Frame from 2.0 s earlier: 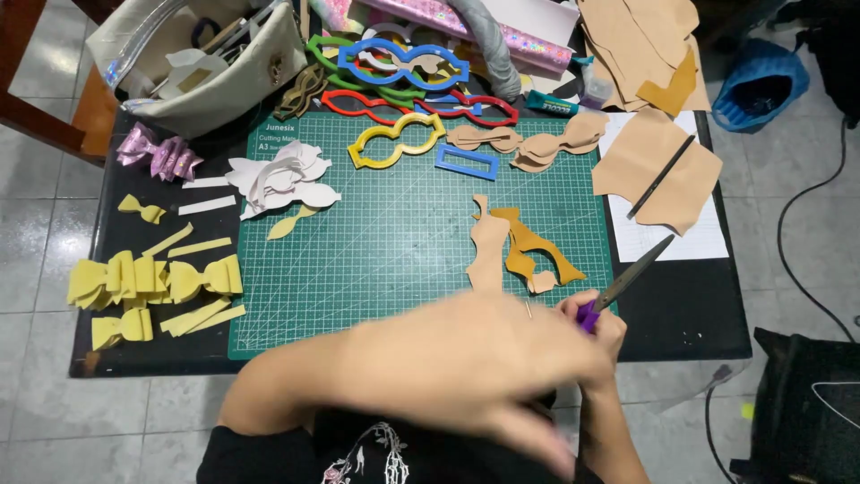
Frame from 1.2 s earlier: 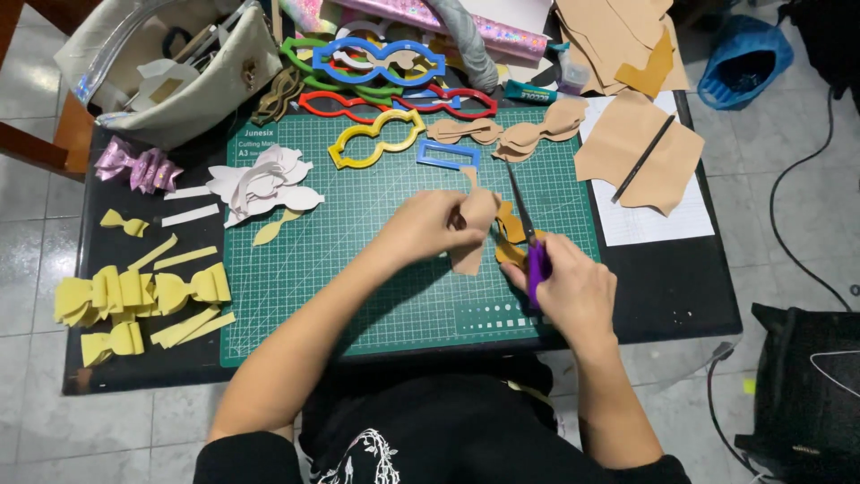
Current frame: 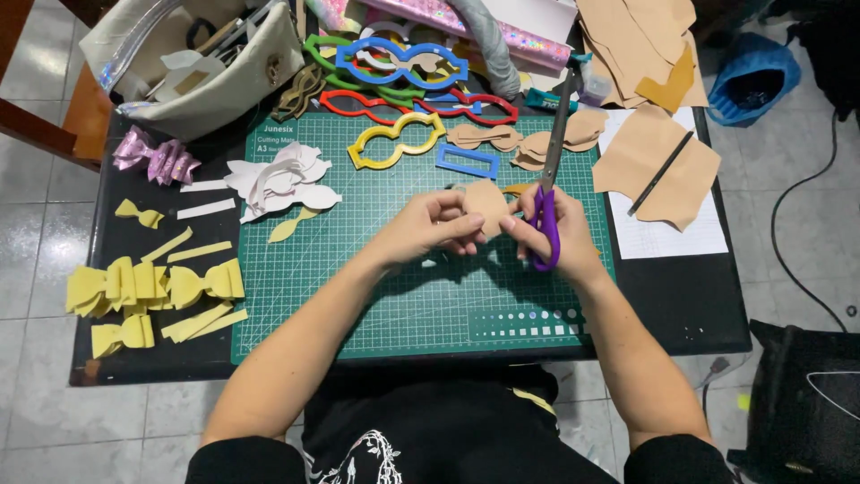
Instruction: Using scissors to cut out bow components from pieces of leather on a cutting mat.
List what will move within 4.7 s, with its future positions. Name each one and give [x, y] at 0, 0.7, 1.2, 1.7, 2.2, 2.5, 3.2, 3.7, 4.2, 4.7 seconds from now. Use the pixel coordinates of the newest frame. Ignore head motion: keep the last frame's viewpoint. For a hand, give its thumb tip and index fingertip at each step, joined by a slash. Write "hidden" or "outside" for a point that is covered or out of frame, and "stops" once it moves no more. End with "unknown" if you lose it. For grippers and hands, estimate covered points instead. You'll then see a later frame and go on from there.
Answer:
long tan leather scrap: [484, 208] [477, 201] [477, 206] [487, 186] [480, 196] [479, 193] [478, 202] [489, 192] [480, 197] [478, 196]
left hand: [483, 221]/[480, 224] [489, 226]/[461, 238] [485, 216]/[467, 237] [491, 238]/[481, 216] [487, 224]/[468, 226] [486, 220]/[468, 228] [487, 223]/[465, 233] [490, 231]/[485, 212] [488, 224]/[469, 231] [488, 223]/[459, 236]

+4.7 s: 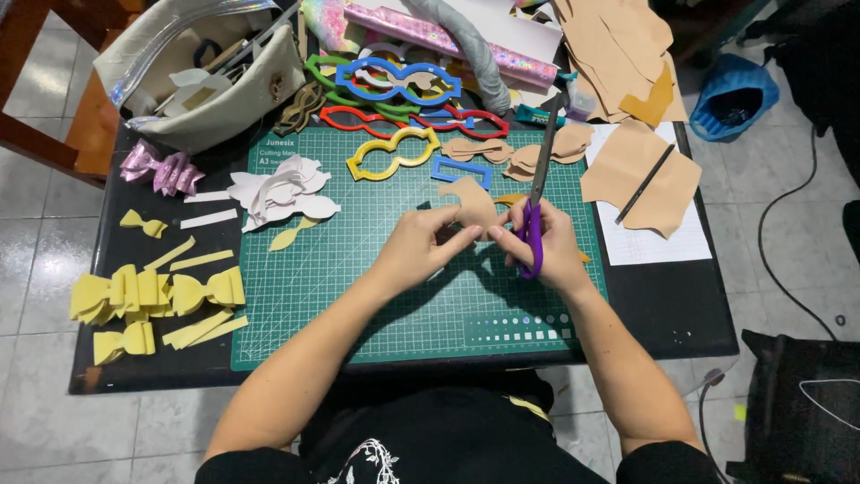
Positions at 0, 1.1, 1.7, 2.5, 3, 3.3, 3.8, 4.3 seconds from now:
purple-handled scissors: [535, 200] [537, 200] [538, 200] [541, 198] [524, 326] [519, 333] stops
long tan leather scrap: [474, 204] [476, 208] [477, 208] [476, 211] [473, 217] [467, 223] [488, 245] [493, 252]
left hand: [485, 229]/[457, 242] [486, 228]/[460, 243] [486, 228]/[465, 242] [486, 225]/[467, 239] [478, 229]/[477, 243] [478, 242]/[480, 255] [497, 278]/[491, 291] [501, 290]/[483, 308]
right hand: [491, 231]/[514, 230] [492, 233]/[515, 231] [495, 233]/[517, 231] [497, 230]/[518, 226] [522, 376]/[512, 369] [520, 390]/[511, 384] [497, 382]/[498, 370] [500, 386]/[497, 368]

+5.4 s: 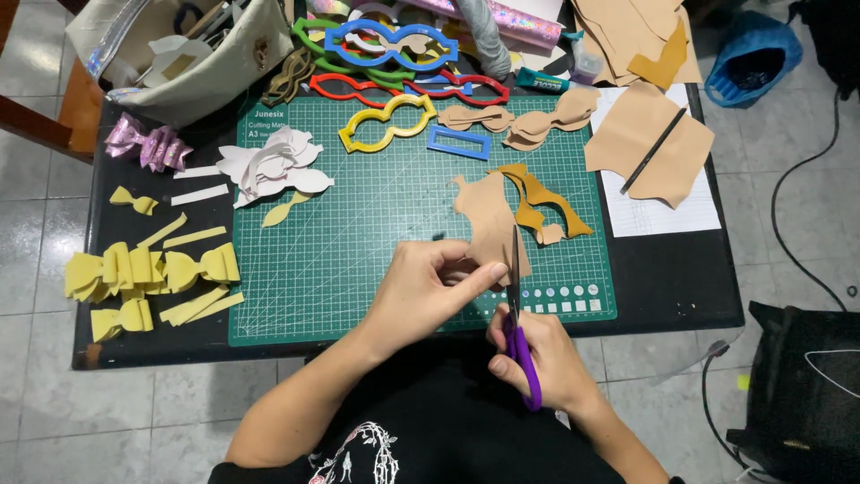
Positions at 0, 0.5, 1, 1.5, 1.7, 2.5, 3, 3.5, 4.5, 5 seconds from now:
long tan leather scrap: [490, 226] [492, 223] [487, 241] [488, 243] [488, 241] [475, 219] [476, 222] [476, 222] [484, 225] [495, 229]
left hand: [501, 267]/[473, 292] [503, 260]/[452, 278] [507, 266]/[462, 293] [506, 267]/[467, 295] [504, 265]/[471, 295] [502, 258]/[469, 275] [502, 265]/[462, 276] [499, 267]/[458, 271] [500, 274]/[488, 209] [508, 277]/[498, 214]
right hand: [488, 360]/[504, 353] [490, 359]/[501, 353] [494, 355]/[488, 344] [500, 353]/[488, 344] [499, 349]/[491, 343] [493, 350]/[495, 346] [501, 349]/[498, 340] [504, 354]/[505, 351] [511, 357]/[513, 355] [516, 361]/[509, 347]

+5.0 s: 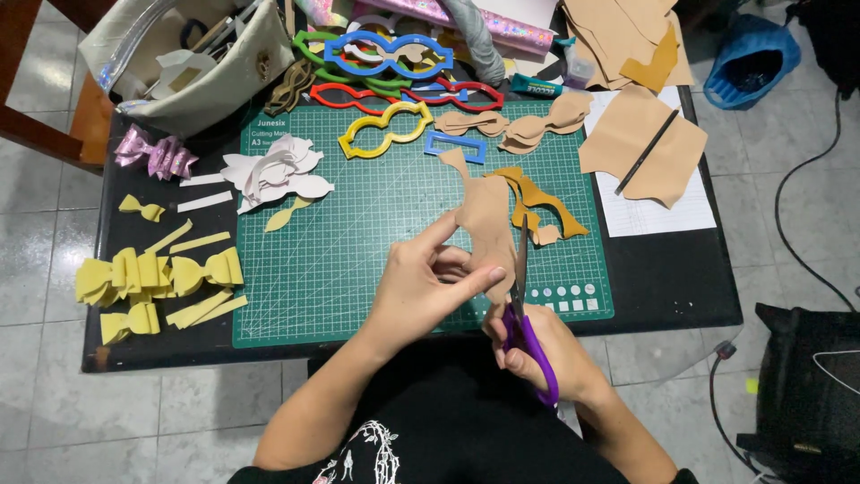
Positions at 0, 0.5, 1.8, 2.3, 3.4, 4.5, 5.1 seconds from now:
purple-handled scissors: [519, 309] [520, 313] [525, 316] [526, 316] [535, 320] [537, 320] [513, 316]
long tan leather scrap: [488, 229] [486, 229] [500, 238] [507, 244] [510, 251] [513, 251] [497, 251]
left hand: [501, 275]/[490, 214] [497, 275]/[490, 209] [496, 288]/[493, 202] [494, 295]/[504, 216] [499, 307]/[517, 222] [499, 309]/[516, 229] [500, 299]/[490, 216]
right hand: [509, 356]/[504, 345] [508, 359]/[514, 355] [516, 367]/[532, 356] [514, 374]/[532, 352] [523, 382]/[560, 357] [524, 377]/[561, 358] [495, 367]/[517, 364]

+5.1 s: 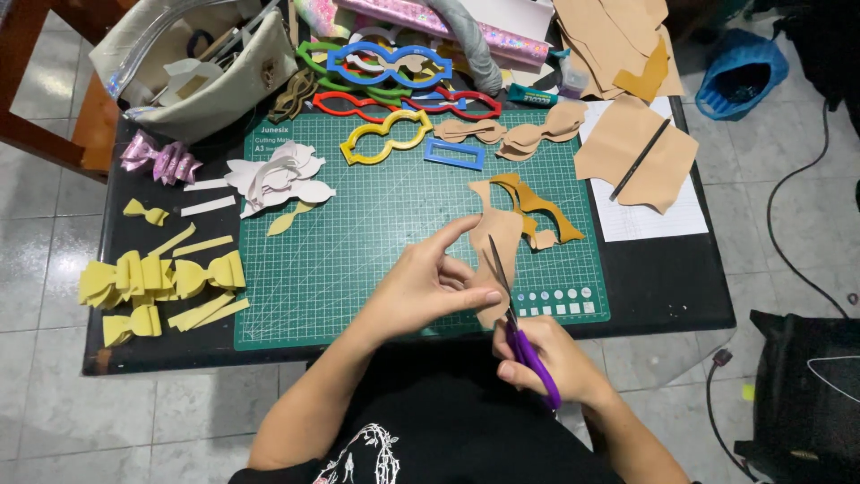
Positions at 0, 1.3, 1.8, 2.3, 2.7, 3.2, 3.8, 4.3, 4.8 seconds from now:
long tan leather scrap: [494, 253] [479, 259] [479, 261] [482, 259] [483, 260] [483, 262] [485, 267] stops
left hand: [498, 300]/[488, 219] [482, 286]/[460, 296] [479, 285]/[452, 303] [482, 284]/[460, 300] [485, 284]/[468, 298] [487, 285]/[471, 302] [489, 286]/[473, 306] stops
right hand: [494, 368]/[515, 365] [475, 370]/[505, 363] [476, 371]/[506, 364] [479, 372]/[505, 364] [484, 371]/[501, 363] [492, 377]/[492, 364] [499, 374]/[487, 365] [492, 369]/[488, 367] [493, 369]/[484, 364]

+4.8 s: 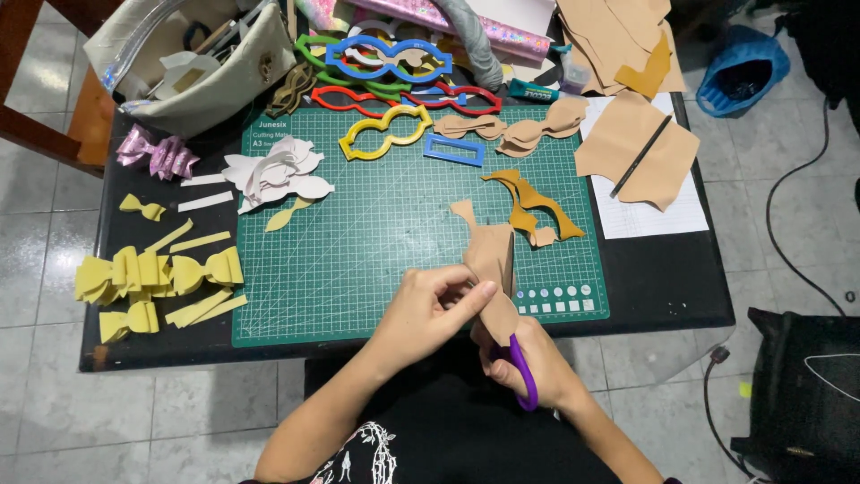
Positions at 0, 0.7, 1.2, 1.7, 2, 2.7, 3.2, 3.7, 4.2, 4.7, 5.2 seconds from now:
purple-handled scissors: [511, 320] [509, 319] [508, 307] stops
left hand: [493, 290]/[478, 308] [490, 275]/[471, 284] [497, 272]/[470, 296] [502, 272]/[475, 298] [503, 273]/[474, 299] [497, 271]/[479, 297] [497, 267]/[460, 298] [494, 273]/[449, 297] stops
right hand: [496, 369]/[486, 363] [496, 364]/[495, 358] [494, 357]/[484, 308] [498, 349]/[474, 309] [497, 351]/[468, 329] [498, 346]/[486, 343] [493, 344]/[470, 304] [494, 351]/[482, 342] [493, 349]/[478, 342] [493, 350]/[487, 362] [494, 353]/[492, 358]

